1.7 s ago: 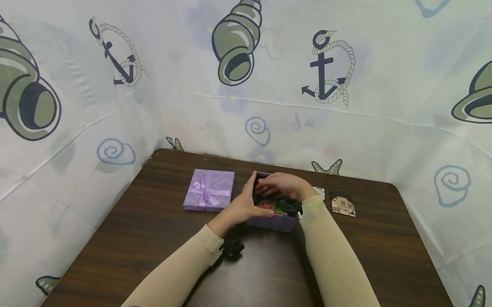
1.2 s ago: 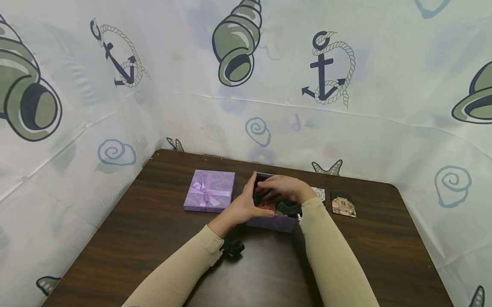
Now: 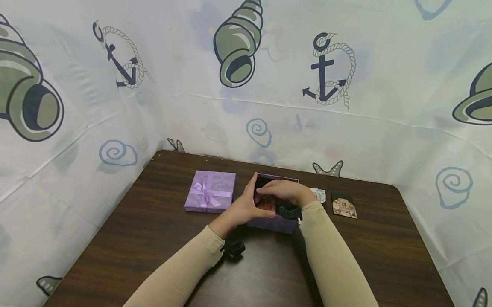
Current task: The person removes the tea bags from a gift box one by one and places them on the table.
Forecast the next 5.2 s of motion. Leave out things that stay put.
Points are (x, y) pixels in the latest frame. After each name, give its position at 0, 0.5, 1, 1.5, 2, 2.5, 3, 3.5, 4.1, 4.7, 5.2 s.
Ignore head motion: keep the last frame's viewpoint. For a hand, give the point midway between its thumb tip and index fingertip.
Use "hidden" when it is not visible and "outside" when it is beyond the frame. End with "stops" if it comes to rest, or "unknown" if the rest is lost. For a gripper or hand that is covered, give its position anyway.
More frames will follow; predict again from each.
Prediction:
red and black tea bag: (266, 206) (266, 205) (267, 205) (268, 203) (269, 199) (278, 188) (280, 195) (306, 204) (352, 206) (373, 208) (375, 209)
right hand: (250, 196) (250, 198) (251, 201) (251, 194) (255, 187) (269, 174) (280, 184) (308, 198) (351, 204) (374, 205) (368, 205)

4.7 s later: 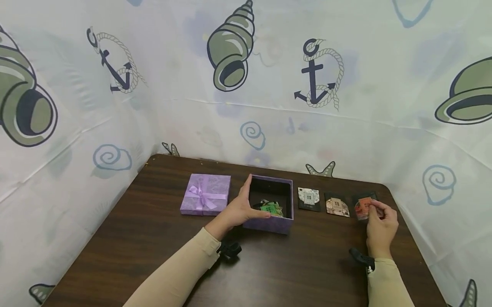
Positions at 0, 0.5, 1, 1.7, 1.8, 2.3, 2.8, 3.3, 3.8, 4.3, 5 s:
right hand: (364, 203) (359, 203) (361, 207) (354, 207) (354, 207) (355, 208) (362, 206) (375, 206) (354, 195) (315, 186) (276, 185)

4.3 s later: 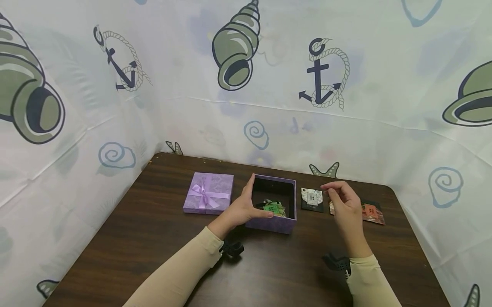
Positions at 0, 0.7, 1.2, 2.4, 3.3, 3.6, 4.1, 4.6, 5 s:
green and black tea bag: (274, 208) (274, 208) (274, 208) (274, 208) (272, 208) (271, 208) (270, 205) (266, 202) (270, 193)
right hand: (319, 187) (280, 185) (262, 179) (249, 195) (252, 204) (252, 209) (252, 199) (251, 195) (254, 181)

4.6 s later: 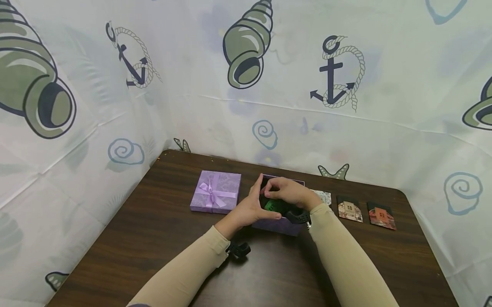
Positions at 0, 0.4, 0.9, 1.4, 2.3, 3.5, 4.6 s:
green and black tea bag: (274, 203) (278, 194) (285, 183) (281, 186) (312, 193) (329, 226) (325, 231)
right hand: (259, 195) (262, 182) (275, 173) (277, 174) (313, 185) (327, 219) (318, 227)

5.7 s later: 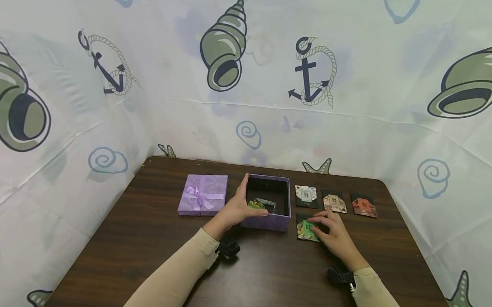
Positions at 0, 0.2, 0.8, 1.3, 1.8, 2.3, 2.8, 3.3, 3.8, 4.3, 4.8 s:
green and black tea bag: (308, 228) (307, 228) (285, 232) stops
right hand: (302, 224) (303, 224) (316, 213) (342, 209) (331, 203) (290, 193) (258, 180) (252, 182) (247, 190) (245, 199) (244, 204)

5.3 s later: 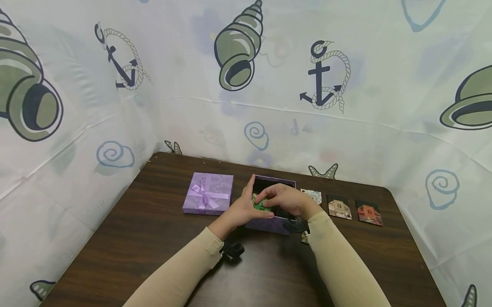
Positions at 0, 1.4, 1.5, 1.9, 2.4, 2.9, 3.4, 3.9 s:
green and black tea bag: (262, 204) (279, 191) (280, 190) (291, 192) (309, 206) (335, 225) (343, 232) (345, 236)
right hand: (253, 204) (278, 183) (278, 182) (286, 193) (308, 208) (333, 222) (341, 226) (340, 233)

